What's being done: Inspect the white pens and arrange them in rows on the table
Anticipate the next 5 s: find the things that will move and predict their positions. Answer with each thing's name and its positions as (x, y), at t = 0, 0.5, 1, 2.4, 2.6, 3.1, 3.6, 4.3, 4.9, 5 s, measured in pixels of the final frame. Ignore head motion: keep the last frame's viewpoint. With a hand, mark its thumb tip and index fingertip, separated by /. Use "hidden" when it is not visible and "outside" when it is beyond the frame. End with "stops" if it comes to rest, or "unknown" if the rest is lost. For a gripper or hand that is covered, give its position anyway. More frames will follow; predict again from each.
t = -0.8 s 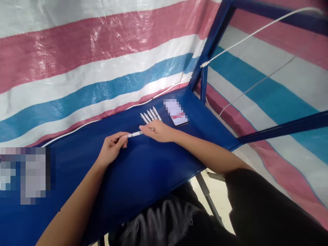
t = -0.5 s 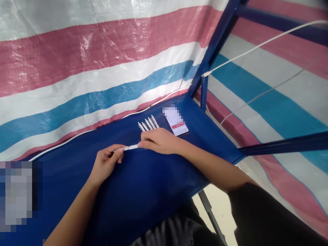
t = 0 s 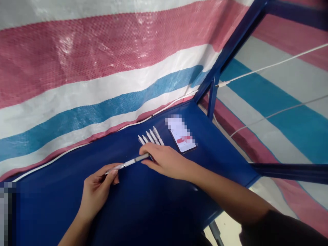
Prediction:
white pen with grey grip: (130, 163) (131, 161) (135, 161) (133, 159) (132, 160) (132, 162) (134, 163) (132, 165) (139, 167) (147, 154)
left hand: (119, 167)/(122, 165) (122, 165)/(126, 162) (123, 164)/(128, 173) (116, 167)/(122, 169) (118, 167)/(124, 167) (121, 166)/(125, 163) (122, 164)/(126, 162) (122, 169)/(123, 166) (137, 161)/(135, 164) (146, 145)/(143, 156)
right hand: (141, 163)/(141, 159) (142, 151)/(150, 157) (147, 151)/(155, 148) (154, 146)/(157, 137) (146, 156)/(149, 145) (142, 158)/(155, 156) (144, 155)/(157, 161) (143, 157)/(153, 164) (138, 182)/(132, 158) (147, 162)/(136, 141)

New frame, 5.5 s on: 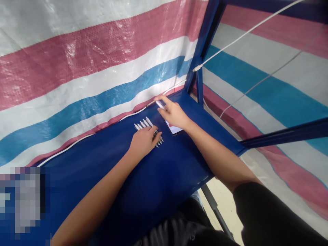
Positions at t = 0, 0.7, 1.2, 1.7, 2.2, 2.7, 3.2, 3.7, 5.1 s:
white pen with grey grip: (162, 108) (155, 116) (160, 120) (155, 125) (162, 119) (170, 113) (158, 124) (157, 127) (155, 133)
white pen with grey grip: (150, 123) (150, 123) (150, 123) (150, 123) (150, 123) (146, 128) (132, 137) (133, 138) (129, 131)
left hand: (160, 133)/(158, 131) (155, 138)/(155, 137) (153, 136)/(154, 132) (145, 132)/(145, 133) (154, 123)/(152, 118) (147, 116)/(147, 110) (131, 123)/(126, 121) (132, 124)/(127, 121) (128, 127)/(129, 127)
right hand: (160, 109)/(153, 101) (149, 113)/(147, 110) (151, 111)/(152, 104) (146, 119)/(144, 110) (152, 110)/(152, 103) (159, 100)/(162, 95) (147, 114)/(148, 108) (147, 116)/(148, 113) (139, 134)/(149, 136)

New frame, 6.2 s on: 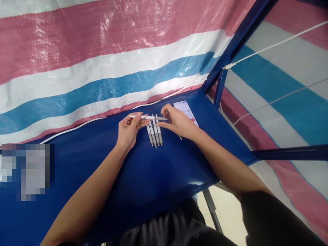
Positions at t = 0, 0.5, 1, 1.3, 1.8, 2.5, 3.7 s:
white pen with grey grip: (149, 118) (148, 115) (155, 111) (158, 108) (159, 108) (156, 114) (156, 125)
left hand: (142, 112)/(142, 114) (138, 110)/(139, 113) (148, 117)/(145, 120) (146, 116)/(146, 121) (148, 117)/(147, 121) (148, 118)/(146, 121) (157, 123)/(150, 130)
right hand: (157, 120)/(163, 118) (157, 118)/(164, 117) (168, 99)/(167, 102) (176, 94)/(173, 95) (174, 94)/(172, 96) (161, 114)/(164, 107) (153, 130)/(151, 119)

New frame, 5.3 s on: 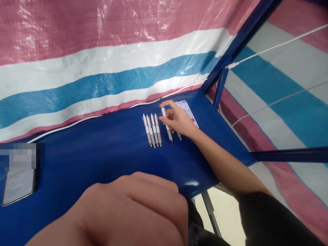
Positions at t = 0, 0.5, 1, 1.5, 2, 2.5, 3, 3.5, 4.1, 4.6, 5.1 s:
white pen with grey grip: (167, 124) (171, 120) (170, 120) (176, 121) (180, 122) (179, 131) (175, 136) stops
white pen with grey grip: (158, 130) (158, 130) (158, 130) (158, 130) (158, 130) (162, 132) (161, 118) (151, 125) (150, 122) (149, 119) (151, 112)
right hand: (161, 118)/(161, 108) (164, 113)/(164, 104) (163, 116)/(163, 102) (165, 115)/(164, 103) (166, 116)/(165, 106) (169, 117)/(163, 112) (151, 124)/(163, 130) (152, 123)/(164, 129) (157, 119)/(163, 122) (159, 116)/(164, 113) (169, 99)/(172, 97)

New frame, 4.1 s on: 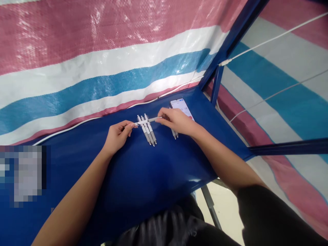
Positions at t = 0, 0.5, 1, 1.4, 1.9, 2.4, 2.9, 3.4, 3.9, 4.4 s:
white pen with grey grip: (147, 122) (145, 119) (147, 111) (143, 118) (142, 119) (143, 123) (139, 121) (141, 125) (138, 123) (138, 123)
left hand: (136, 123)/(137, 128) (135, 121)/(136, 131) (132, 119)/(136, 127) (134, 122)/(137, 127) (134, 122)/(133, 126) (137, 125)/(135, 124) (132, 119)/(130, 127) (137, 119)/(134, 132) (135, 122)/(130, 124) (134, 123)/(129, 122)
right hand: (154, 119)/(161, 121) (155, 115)/(161, 112) (164, 98)/(168, 96) (154, 112)/(157, 111) (152, 115)/(160, 119) (151, 121)/(156, 119) (152, 122)/(153, 118) (156, 123)/(156, 127) (150, 115)/(159, 128) (151, 120)/(159, 132)

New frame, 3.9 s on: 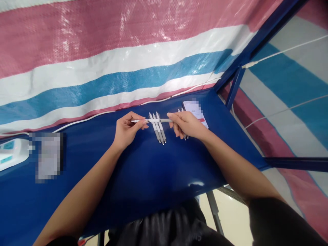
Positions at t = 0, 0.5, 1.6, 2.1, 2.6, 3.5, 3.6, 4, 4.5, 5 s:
white pen with grey grip: (154, 120) (153, 120) (157, 127) (174, 119) (177, 117) (177, 121) (176, 121) (173, 124) (175, 121) (175, 120)
left hand: (149, 119)/(143, 120) (147, 120)/(142, 118) (155, 128)/(148, 124) (159, 108)/(158, 106) (161, 116)/(160, 112) (162, 118)/(159, 113) (162, 118)/(159, 114) (159, 118)/(161, 114) (161, 119)/(160, 113) (162, 117)/(162, 114)
right hand: (164, 113)/(171, 127) (164, 118)/(170, 131) (163, 131)/(169, 132) (172, 121)/(167, 104) (174, 119)/(172, 99) (175, 121)/(168, 105) (174, 121)/(168, 104) (172, 119)/(165, 109) (172, 111)/(167, 104) (173, 113)/(169, 103)

